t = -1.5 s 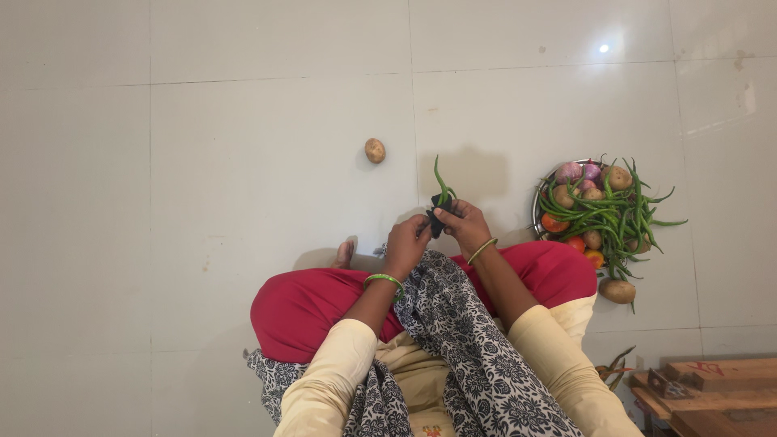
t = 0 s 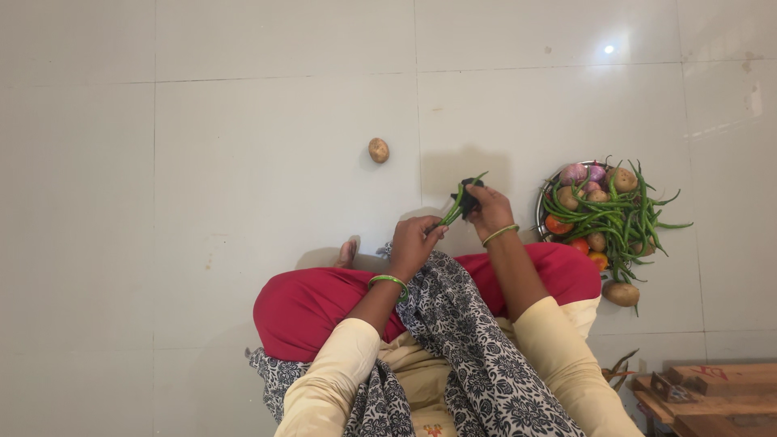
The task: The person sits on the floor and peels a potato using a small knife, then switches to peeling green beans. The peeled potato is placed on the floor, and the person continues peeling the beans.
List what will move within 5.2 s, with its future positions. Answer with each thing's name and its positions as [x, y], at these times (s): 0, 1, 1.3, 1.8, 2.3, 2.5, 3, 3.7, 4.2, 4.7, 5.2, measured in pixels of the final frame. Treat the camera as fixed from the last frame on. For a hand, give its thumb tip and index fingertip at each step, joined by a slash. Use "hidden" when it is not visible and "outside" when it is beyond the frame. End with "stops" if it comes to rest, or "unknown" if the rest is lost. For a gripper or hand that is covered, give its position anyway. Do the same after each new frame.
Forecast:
small bunch of green chilies: [459, 203] [439, 186] [449, 190] [460, 212] [465, 209] [447, 196] [445, 190] [461, 206] [437, 196] [441, 197] hidden
small black cloth: [470, 198] [443, 208] [448, 211] [468, 205] [501, 190] [475, 194] [451, 208] [505, 189] [461, 197] [434, 196] [435, 208]
left hand: [447, 226]/[444, 225] [432, 217]/[431, 213] [437, 226]/[437, 222] [445, 236]/[443, 232] [445, 234]/[443, 230] [438, 220]/[435, 216] [437, 221]/[438, 217] [445, 229]/[445, 226] [430, 214]/[435, 218] [426, 216]/[429, 221] [433, 217]/[437, 223]
right hand: [471, 187]/[471, 187] [440, 212]/[436, 199] [442, 208]/[442, 206] [467, 193]/[465, 197] [504, 177]/[500, 183] [478, 186]/[474, 187] [449, 202]/[448, 203] [506, 179]/[507, 180] [451, 207]/[466, 176] [449, 221]/[422, 202] [443, 215]/[434, 198]

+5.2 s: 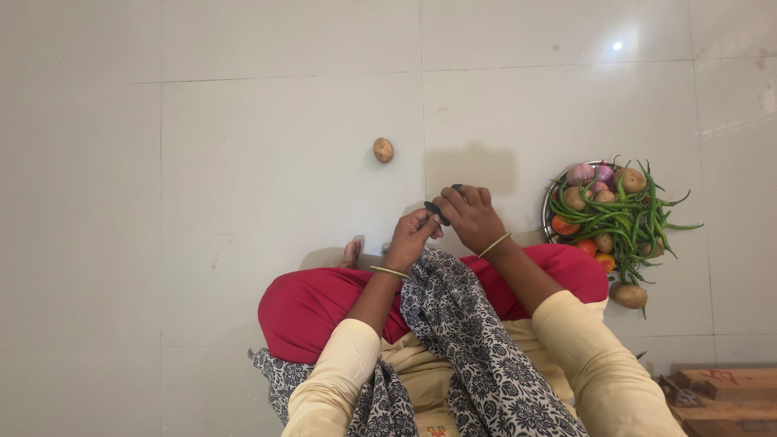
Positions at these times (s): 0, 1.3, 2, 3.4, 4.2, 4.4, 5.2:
small bunch of green chilies: hidden [449, 203] [431, 192] hidden [448, 203] [443, 203] [442, 211]
small black cloth: [439, 209] [463, 191] [440, 209] [444, 212] [483, 188] [459, 191] [450, 206]
right hand: [447, 216]/[438, 198] [464, 200]/[471, 185] [444, 210]/[443, 197] [447, 215]/[443, 207] [481, 195]/[485, 182] [461, 201]/[456, 181] [462, 208]/[448, 199]

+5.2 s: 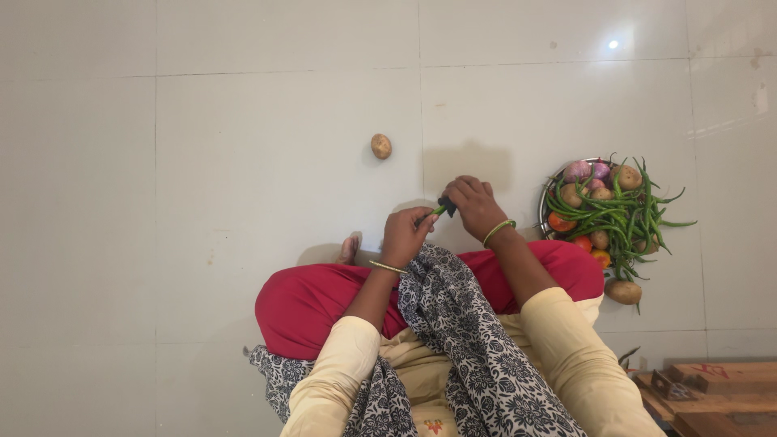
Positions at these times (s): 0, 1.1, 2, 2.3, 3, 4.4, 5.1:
small bunch of green chilies: [441, 208] [429, 187] [447, 194] [448, 191] [438, 190] [439, 188] [463, 219]
small black cloth: [448, 203] [438, 200] [456, 193] [457, 189] [447, 199] [449, 209] [470, 213]
left hand: [436, 216]/[435, 215] [427, 206]/[431, 205] [445, 218]/[451, 221] [443, 215]/[450, 218] [439, 212]/[446, 215] [441, 224]/[438, 225] [445, 244]/[443, 242]
right hand: [460, 205]/[446, 196] [445, 209]/[440, 184] [455, 195]/[454, 178] [459, 192]/[456, 176] [444, 202]/[446, 186] [435, 207]/[431, 216] [455, 197]/[456, 206]

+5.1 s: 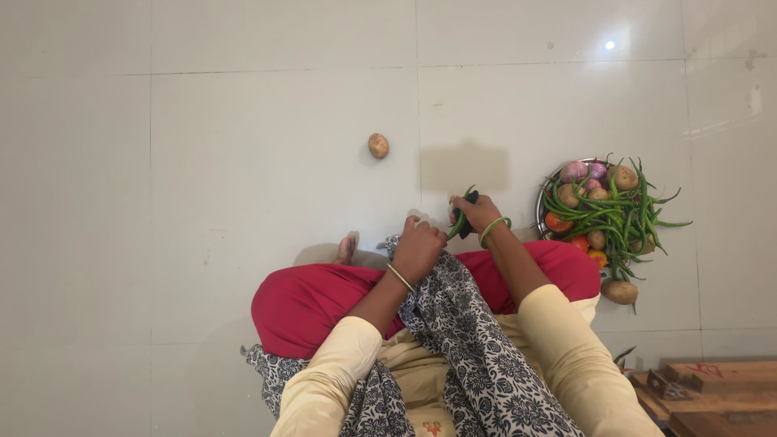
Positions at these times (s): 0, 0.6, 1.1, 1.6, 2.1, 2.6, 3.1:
small bunch of green chilies: [460, 220] [466, 223] [433, 197] [435, 189] [454, 221] [459, 231] [466, 223]
small black cloth: [467, 214] [476, 197] [451, 208] [441, 211] [454, 204] [459, 207] [485, 197]
left hand: [442, 244]/[440, 243] [440, 247]/[440, 248] [434, 220]/[433, 222] [436, 221]/[433, 224] [442, 241]/[439, 240] [441, 250]/[441, 250] [440, 243]/[441, 246]
right hand: [452, 198]/[453, 207] [461, 188]/[472, 200] [463, 181]/[446, 190] [435, 204]/[433, 191] [448, 205]/[464, 188] [454, 208]/[470, 191] [481, 184]/[499, 178]

